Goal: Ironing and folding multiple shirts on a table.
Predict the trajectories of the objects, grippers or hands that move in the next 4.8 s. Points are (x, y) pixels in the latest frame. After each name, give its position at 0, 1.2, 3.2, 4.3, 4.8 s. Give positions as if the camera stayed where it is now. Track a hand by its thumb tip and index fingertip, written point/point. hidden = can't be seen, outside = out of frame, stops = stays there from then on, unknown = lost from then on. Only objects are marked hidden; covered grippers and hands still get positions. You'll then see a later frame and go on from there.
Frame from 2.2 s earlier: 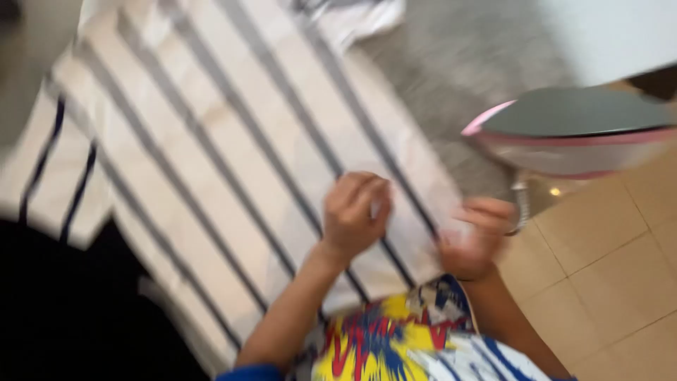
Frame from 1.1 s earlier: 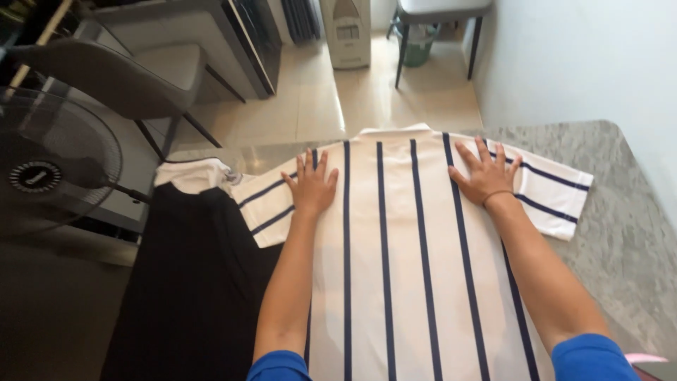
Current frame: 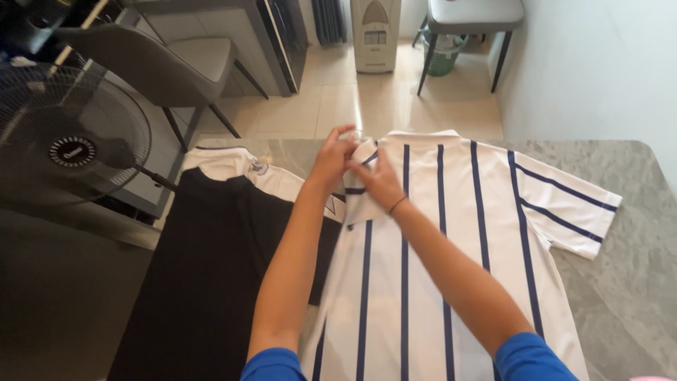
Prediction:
white polo shirt with navy stripes: (439, 259) (459, 263) (437, 274) (439, 323) (440, 327)
left hand: (349, 138)/(353, 129) (373, 162)/(369, 139) unknown
right hand: (358, 164)/(363, 150) (472, 181)/(471, 178) (425, 232)/(440, 213) outside outside/(421, 378)

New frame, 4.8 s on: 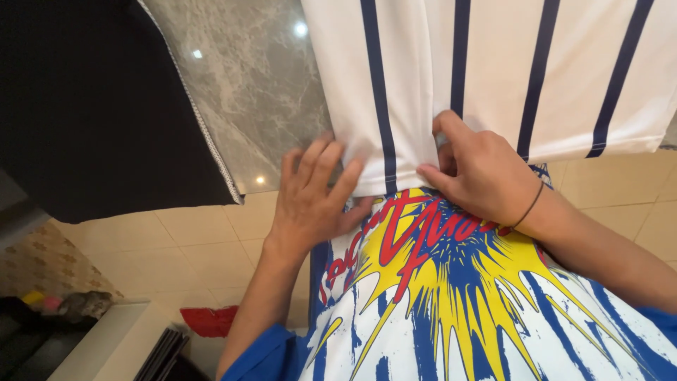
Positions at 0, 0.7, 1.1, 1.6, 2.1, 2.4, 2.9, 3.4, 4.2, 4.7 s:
white polo shirt with navy stripes: (481, 58) (486, 36) outside outside outside outside outside outside outside outside
left hand: (363, 195)/(357, 165) (386, 173)/(372, 111) (375, 134)/(361, 82) outside outside outside outside outside unknown
right hand: (421, 170)/(438, 139) (390, 159)/(390, 87) (469, 61)/(480, 5) outside unknown

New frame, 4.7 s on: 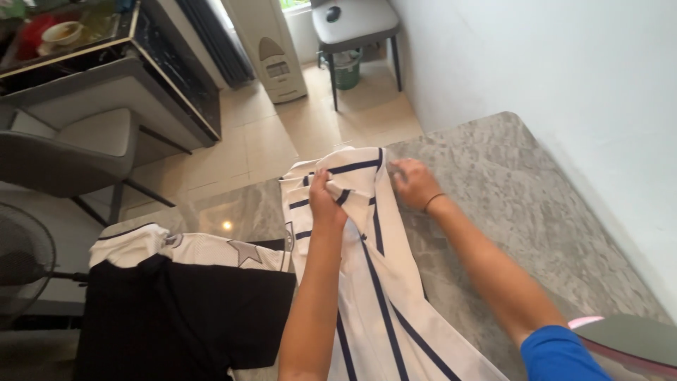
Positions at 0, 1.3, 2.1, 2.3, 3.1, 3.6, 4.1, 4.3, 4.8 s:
white polo shirt with navy stripes: (370, 270) (378, 323) (382, 333) (381, 330) (339, 309) (341, 277) (345, 267) (340, 261) (337, 280)
right hand: (396, 172)/(391, 159) outside/(491, 376) outside outside/(442, 373) (355, 259)/(358, 254) (327, 222)/(333, 216) (359, 225)/(370, 207) (352, 214)/(351, 186) (354, 216)/(352, 195)

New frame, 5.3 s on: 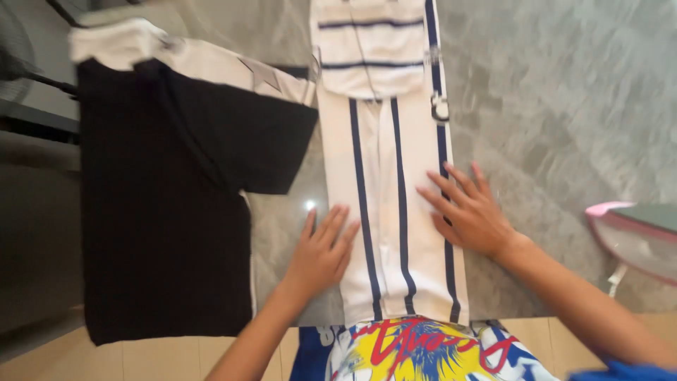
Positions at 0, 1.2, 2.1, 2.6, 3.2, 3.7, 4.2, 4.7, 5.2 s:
white polo shirt with navy stripes: (386, 143) (400, 173) (389, 142) (395, 184) (393, 179) (391, 152) stops
left hand: (346, 249)/(355, 226) (338, 242)/(347, 236) (330, 228)/(316, 189) (337, 260)/(332, 230) (336, 180)/(332, 176) (359, 202)/(357, 189) (374, 207)/(355, 171) (371, 208)/(356, 173) (359, 203)/(346, 169)
right hand: (432, 215)/(420, 188) (490, 222)/(484, 225) (462, 214)/(467, 208) (481, 245)/(482, 235) (461, 163)/(471, 161) (427, 195)/(434, 159) (423, 193)/(438, 157) (427, 194)/(432, 157) (443, 180)/(449, 145)

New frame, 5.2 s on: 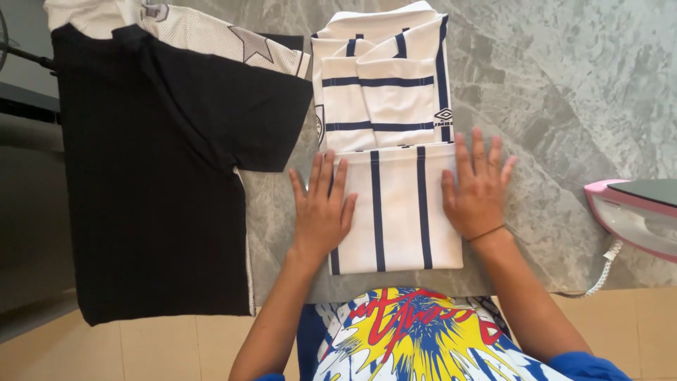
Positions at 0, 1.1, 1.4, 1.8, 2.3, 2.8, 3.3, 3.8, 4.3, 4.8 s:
white polo shirt with navy stripes: (386, 143) (386, 143) (386, 143) (394, 149) (400, 152) (400, 152) (400, 152) (409, 176) (398, 185) (398, 193)
left hand: (355, 194)/(342, 158) (389, 201)/(383, 166) (369, 199)/(355, 160) (335, 167)/(332, 160) (376, 196)/(379, 168) (368, 235)/(361, 198) (351, 273)/(348, 236) (332, 271)/(336, 262) (320, 149)/(318, 137) (350, 161)/(340, 132)
right hand: (442, 172)/(451, 137) (397, 198)/(399, 161) (444, 181)/(454, 145) (457, 156)/(459, 148) (412, 192)/(414, 160) (435, 228)/(449, 187) (453, 264)/(452, 235) (536, 264)/(529, 254) (471, 130)/(465, 132) (436, 146)/(446, 120)

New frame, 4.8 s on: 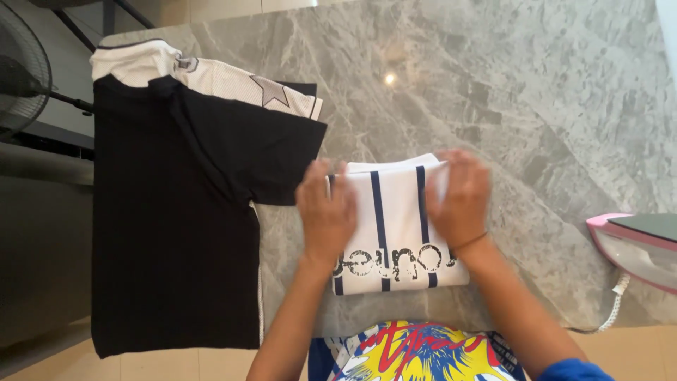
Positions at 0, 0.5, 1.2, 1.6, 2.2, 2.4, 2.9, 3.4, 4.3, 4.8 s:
white polo shirt with navy stripes: (397, 222) (395, 218) (395, 218) (395, 218) (395, 218) (395, 218) (395, 218) (395, 218) (396, 237) (412, 249)
left hand: (351, 192)/(342, 166) (372, 226)/(360, 192) (364, 237)/(352, 205) (360, 231)/(351, 196) (365, 220)/(356, 186) (366, 216)/(355, 184) (357, 223)/(346, 193) (354, 221)/(325, 201) (359, 227)/(353, 209) (377, 288)/(368, 228)
right hand: (431, 179)/(440, 155) (420, 204)/(434, 169) (432, 219)/(448, 184) (428, 218)/(443, 183) (430, 203)/(449, 166) (426, 197)/(451, 161) (438, 214)/(458, 180) (433, 225)/(450, 191) (407, 228)/(412, 206) (395, 238)/(385, 225)

